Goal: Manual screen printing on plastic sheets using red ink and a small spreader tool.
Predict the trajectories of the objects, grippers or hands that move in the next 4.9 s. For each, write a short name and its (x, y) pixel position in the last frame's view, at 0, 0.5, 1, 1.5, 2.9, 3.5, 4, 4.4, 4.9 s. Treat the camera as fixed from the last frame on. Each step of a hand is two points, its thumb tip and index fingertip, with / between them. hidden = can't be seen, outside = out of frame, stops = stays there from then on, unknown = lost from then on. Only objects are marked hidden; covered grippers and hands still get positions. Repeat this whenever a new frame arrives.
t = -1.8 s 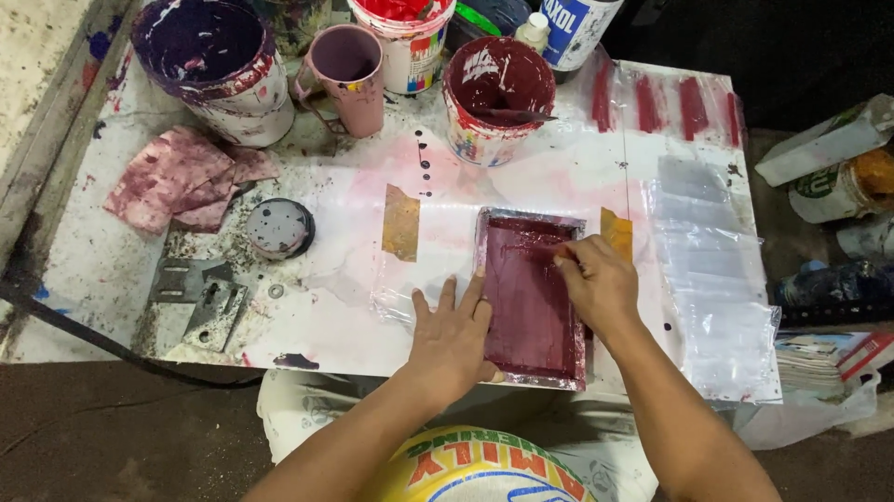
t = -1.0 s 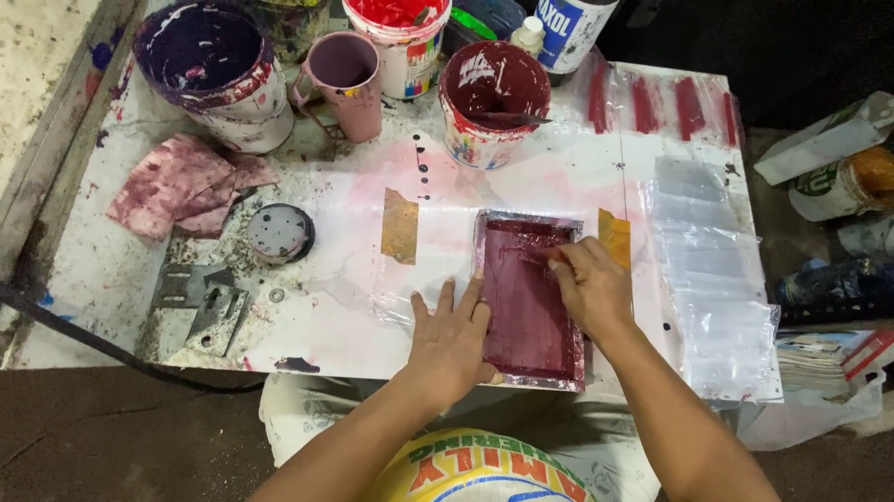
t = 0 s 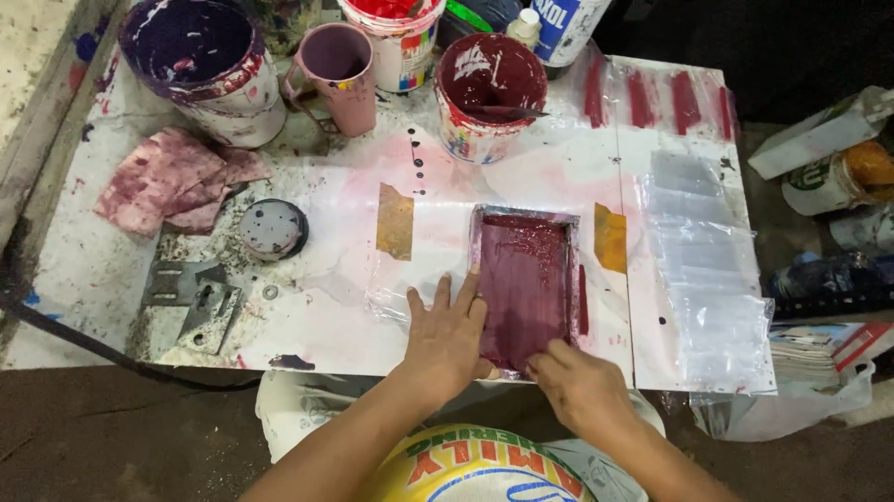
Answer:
right hand: (536, 367)/(532, 362) (557, 258)/(556, 252) (554, 267)/(554, 265) (553, 359)/(548, 355) (528, 254)/(531, 243) (535, 248)/(536, 241) (532, 247)/(535, 247) (534, 311)/(537, 313) (542, 324)/(542, 318)

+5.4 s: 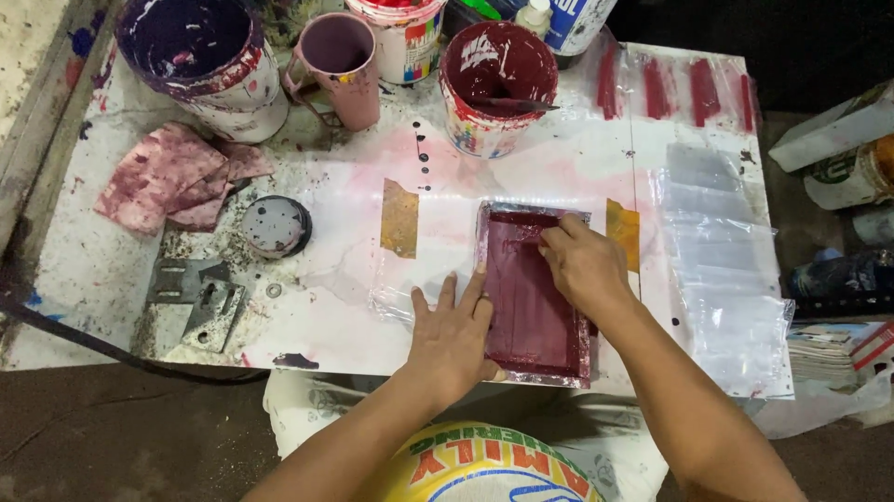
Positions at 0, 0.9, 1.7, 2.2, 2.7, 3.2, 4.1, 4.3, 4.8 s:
right hand: (545, 243)/(548, 242) (550, 307)/(549, 299) (538, 348)/(545, 354) (556, 297)/(555, 287) (541, 252)/(544, 248) (541, 373)/(537, 369) (542, 249)/(544, 243) (540, 278)/(549, 280) (546, 367)/(540, 365)

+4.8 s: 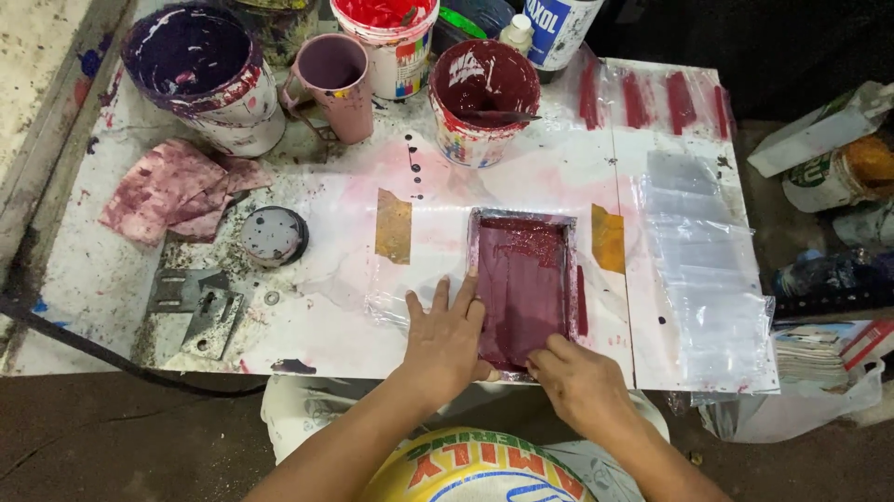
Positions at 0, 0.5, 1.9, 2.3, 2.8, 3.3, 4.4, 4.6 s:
right hand: (539, 363)/(533, 361) (533, 254)/(536, 247) (530, 254)/(531, 249) (532, 307)/(535, 305) (536, 332)/(535, 323) (533, 256)/(532, 251) (531, 378)/(529, 363) (530, 383)/(529, 364)

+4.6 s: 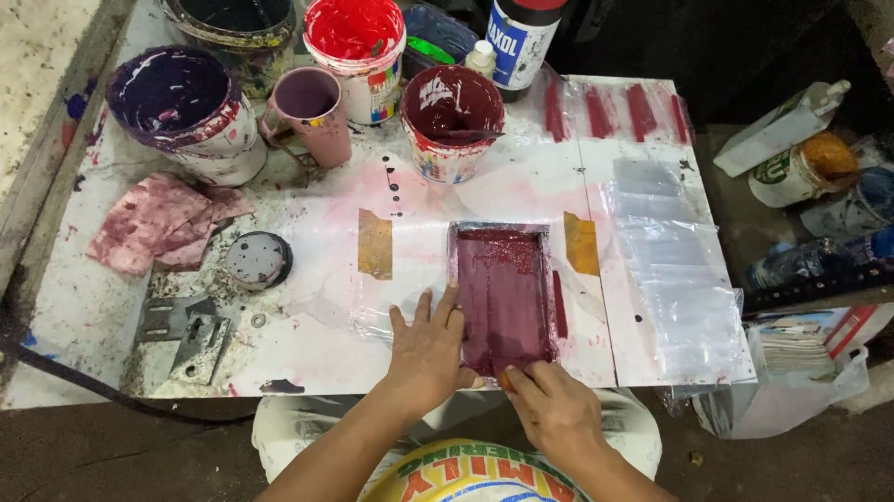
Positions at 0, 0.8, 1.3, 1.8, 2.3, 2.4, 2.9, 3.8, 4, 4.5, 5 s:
small screen printing frame with red ink: (501, 303) (501, 303) (501, 303) (501, 303) (505, 302) (506, 303) (505, 303) (501, 297) (486, 299) (443, 302) (442, 304)
small orange squeegee: (504, 378) (525, 363) stops
left hand: (479, 380)/(459, 317) (482, 380)/(460, 324) (477, 340)/(461, 312) (439, 309)/(432, 303) (465, 306)/(445, 309) (468, 305)/(445, 309) (466, 311)/(447, 310) (452, 308)/(439, 309) (443, 307)/(425, 309) (397, 307)/(380, 308) (393, 310)/(380, 309)
right hand: (515, 388)/(512, 369) (593, 314)/(591, 310) (581, 298)/(595, 316) (585, 301)/(596, 315) (581, 301)/(597, 315) (581, 300)/(596, 315) (581, 300)/(596, 314) (580, 303)/(597, 317) (582, 302)/(597, 315) stops

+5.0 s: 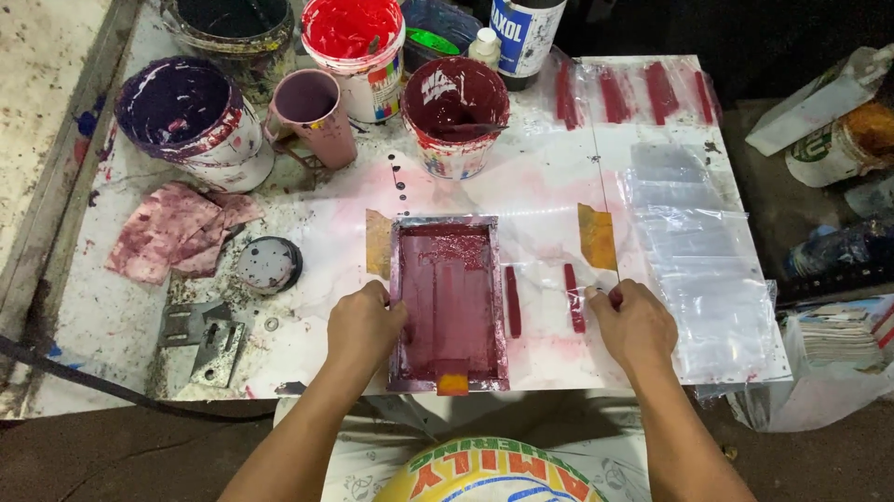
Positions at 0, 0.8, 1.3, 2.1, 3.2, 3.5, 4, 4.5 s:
right hand: (598, 293)/(610, 309) (558, 362)/(556, 361) (530, 399)/(522, 386) stops

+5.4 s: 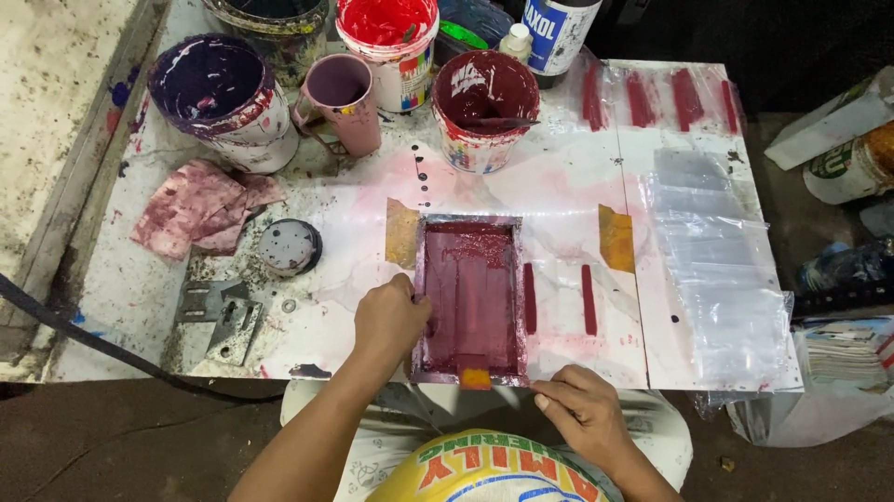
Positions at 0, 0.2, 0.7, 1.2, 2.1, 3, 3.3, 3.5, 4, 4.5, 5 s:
small orange squeegee: (475, 374) (475, 374) (475, 374) (475, 374) (475, 374) (475, 374) (475, 374) (475, 374) (475, 374) (469, 379) (470, 345)
left hand: (423, 300)/(409, 308) (424, 300)/(410, 307) (430, 303)/(411, 297) (434, 301)/(417, 282) (446, 361)/(426, 308) (434, 374)/(424, 311) (438, 386)/(423, 314) (434, 385)/(423, 311) (429, 380)/(423, 300) (435, 381)/(422, 302) (440, 385)/(423, 306)
right hand: (540, 395)/(531, 383) (539, 396)/(530, 385) (533, 382)/(527, 366) (520, 378)/(522, 369) (519, 375)/(523, 370) (521, 372)/(526, 366) (518, 371)/(527, 374) (518, 371)/(527, 374) (519, 372)/(531, 372) (473, 390)/(474, 372) (487, 343)/(492, 347)

